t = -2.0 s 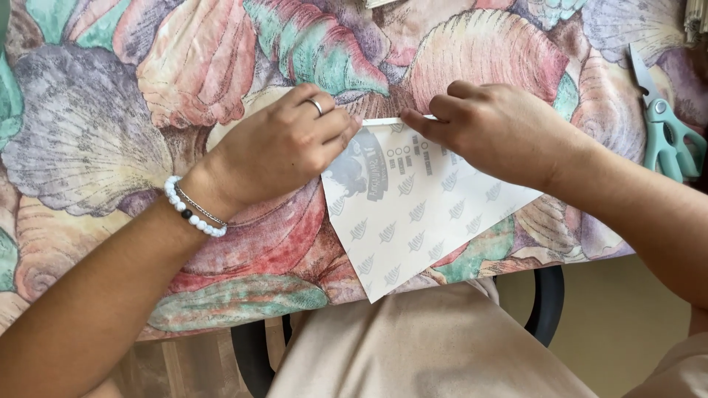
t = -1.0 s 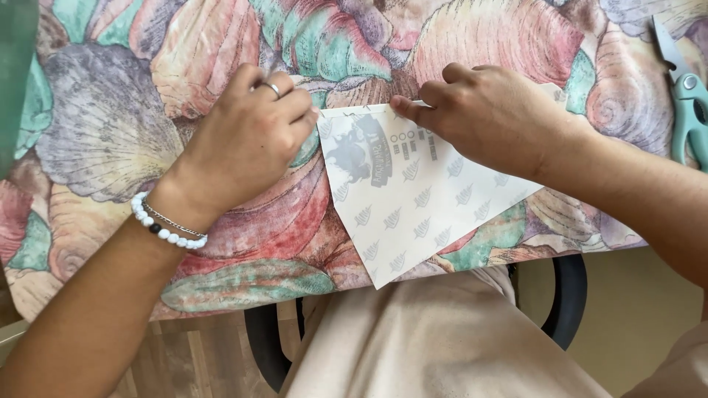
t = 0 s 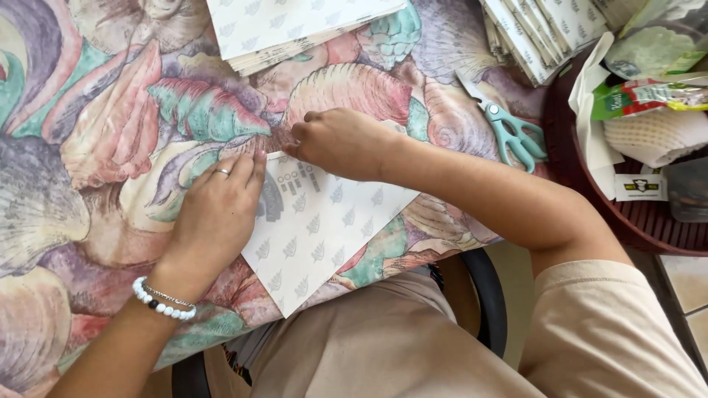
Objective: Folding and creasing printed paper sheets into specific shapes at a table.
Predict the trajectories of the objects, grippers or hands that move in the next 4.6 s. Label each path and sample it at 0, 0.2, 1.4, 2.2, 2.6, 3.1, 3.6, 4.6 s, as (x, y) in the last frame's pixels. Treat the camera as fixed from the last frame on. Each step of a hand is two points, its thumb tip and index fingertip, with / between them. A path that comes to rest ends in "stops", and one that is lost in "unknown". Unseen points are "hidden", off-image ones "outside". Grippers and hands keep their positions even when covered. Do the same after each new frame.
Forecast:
left hand: (248, 185)/(262, 157) (246, 187)/(264, 154) (250, 193)/(270, 150) (257, 180)/(281, 148) (268, 184)/(294, 147) (287, 179)/(293, 148) (285, 179)/(303, 144) (299, 181)/(320, 146)
right hand: (313, 147)/(297, 151) (319, 147)/(307, 151) (355, 144)/(341, 144) (363, 147)/(304, 139) (362, 142)/(321, 137) (362, 141)/(365, 137) (374, 140)/(333, 137) (339, 164)/(321, 136)

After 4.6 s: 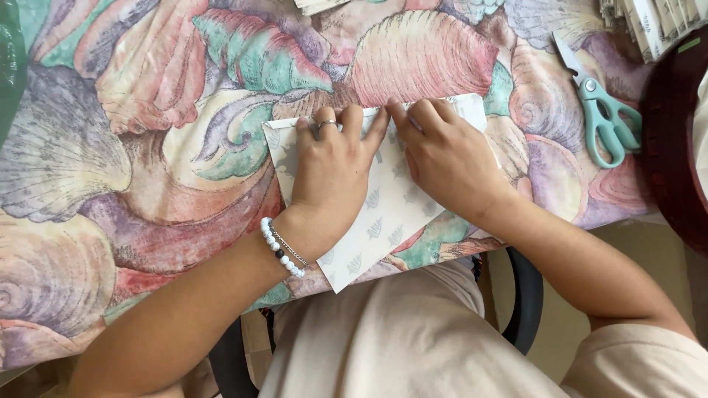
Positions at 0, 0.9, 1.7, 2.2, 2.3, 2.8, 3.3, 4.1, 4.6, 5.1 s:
white leaf-printed paper sheet: (379, 182) (380, 181) (373, 174) (381, 176) (380, 174) (385, 171) (486, 87) (459, 155) (449, 134) (423, 118)
left hand: (356, 149)/(384, 111) (350, 152)/(384, 109) (307, 151)/(329, 113) (398, 129)/(391, 101) (396, 128)/(387, 100) (393, 123)/(396, 104) (444, 71)/(430, 55) (343, 150)/(317, 103) (327, 130)/(324, 125) (289, 118)/(293, 111)
right hand: (406, 135)/(391, 101) (453, 113)/(424, 92) (496, 90)/(470, 92) (513, 120)/(503, 89) (525, 136)/(504, 104) (506, 156)/(545, 108) (522, 130)/(567, 69) (437, 124)/(392, 99) (410, 92)/(360, 46) (488, 110)/(517, 27)

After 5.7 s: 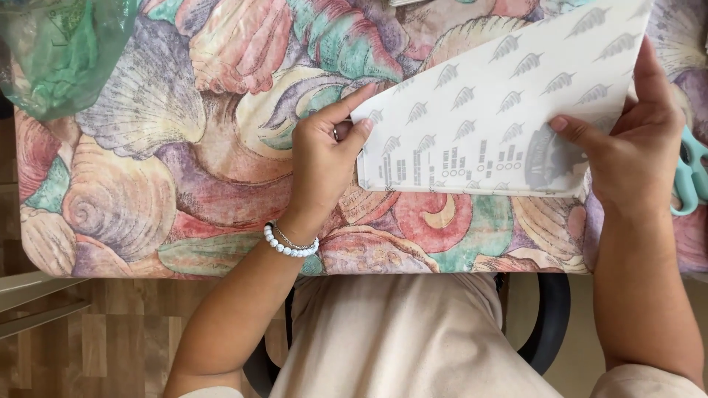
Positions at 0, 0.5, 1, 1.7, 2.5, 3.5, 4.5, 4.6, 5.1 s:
white leaf-printed paper sheet: (509, 116) (490, 114) (479, 124) (493, 156) (490, 155) (498, 158) (494, 160) stops
left hand: (368, 122)/(373, 87) (368, 121)/(370, 94) (361, 122)/(371, 102) (380, 196)/(388, 189) (370, 193)/(379, 192) (364, 190)/(400, 184) (386, 192)/(408, 183) (375, 190)/(407, 183) (376, 192)/(403, 189)
right hand: (553, 121)/(635, 35) (558, 107)/(659, 41) (419, 231)/(432, 193) (418, 232)/(429, 204) (464, 187)/(449, 179) (475, 187)/(468, 189) (524, 188)/(501, 180) (523, 187)/(500, 179) (468, 183)/(464, 177)

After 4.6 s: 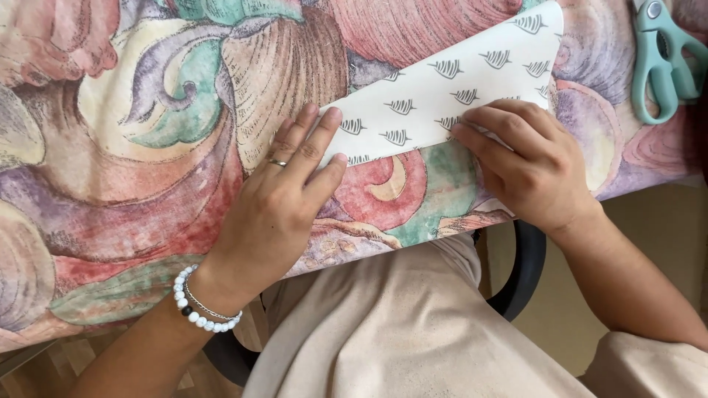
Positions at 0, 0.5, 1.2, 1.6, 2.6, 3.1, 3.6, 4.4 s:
left hand: (305, 173)/(344, 155) (309, 174)/(341, 164) (330, 175)/(342, 163) (325, 173)/(343, 158) (327, 171)/(338, 164) (331, 174)/(349, 159) (314, 166)/(333, 159) (333, 165)/(332, 171)
right hand: (487, 131)/(458, 126) (419, 140)/(413, 134) (487, 133)/(463, 129) (497, 130)/(478, 126) (482, 134)/(480, 128) (481, 132)/(479, 128) (501, 129)/(486, 127) (492, 129)/(493, 125)

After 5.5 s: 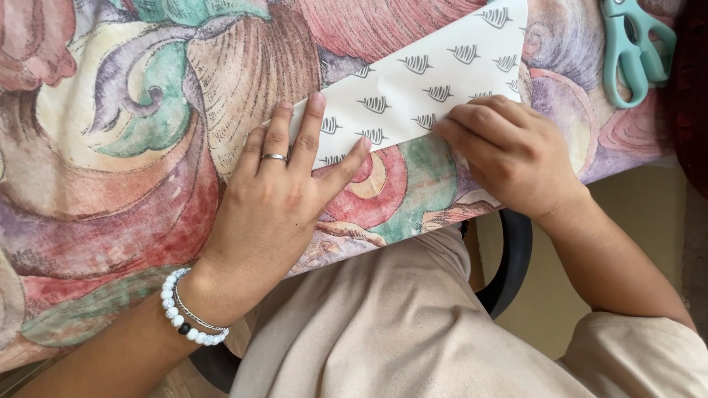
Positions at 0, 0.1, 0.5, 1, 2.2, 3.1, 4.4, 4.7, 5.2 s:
white leaf-printed paper sheet: (409, 97) (409, 96) (408, 96) (408, 98) (393, 97) (398, 101) (393, 97) stops
left hand: (317, 177)/(369, 140) (312, 177)/(369, 139) (297, 180)/(367, 140) (288, 174)/(366, 140) (293, 174)/(356, 141) (350, 143)/(350, 155) (358, 168)/(385, 146) (325, 169)/(387, 147) (323, 169)/(386, 141)
right hand: (459, 121)/(438, 123) (459, 120)/(454, 119) (478, 113)/(473, 118) (481, 114)/(469, 118) (369, 102)/(367, 66) (453, 131)/(439, 125) (507, 102)/(497, 100) (530, 79)/(524, 76) (504, 108)/(472, 110)

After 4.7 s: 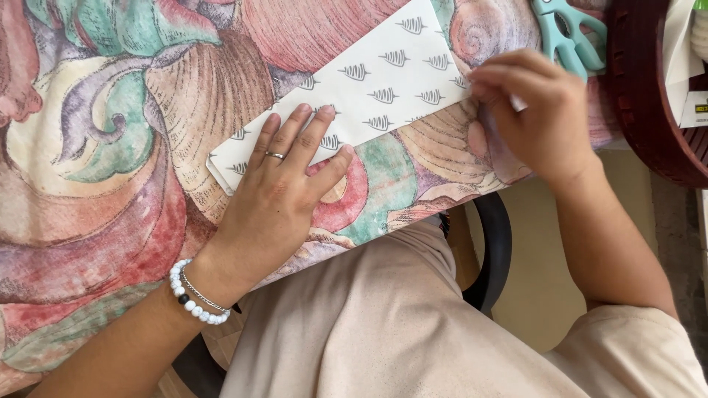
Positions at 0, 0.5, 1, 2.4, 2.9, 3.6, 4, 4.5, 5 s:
white leaf-printed paper sheet: (354, 105) (352, 104) (350, 107) (350, 114) (344, 112) (354, 116) (348, 125) outside outside
left hand: (293, 178)/(350, 152) (292, 178)/(349, 147) (304, 177)/(347, 129) (236, 193)/(265, 150) (247, 216)/(286, 171) (292, 184)/(263, 126) (262, 193)/(238, 121) (267, 197)/(252, 121) (193, 20)/(202, 19)
right hand: (479, 78)/(473, 75) (456, 107)/(427, 111) (365, 144)/(346, 68) (427, 110)/(397, 92) (373, 76)/(369, 57) (348, 63)/(345, 65) (360, 65)/(361, 78) unknown

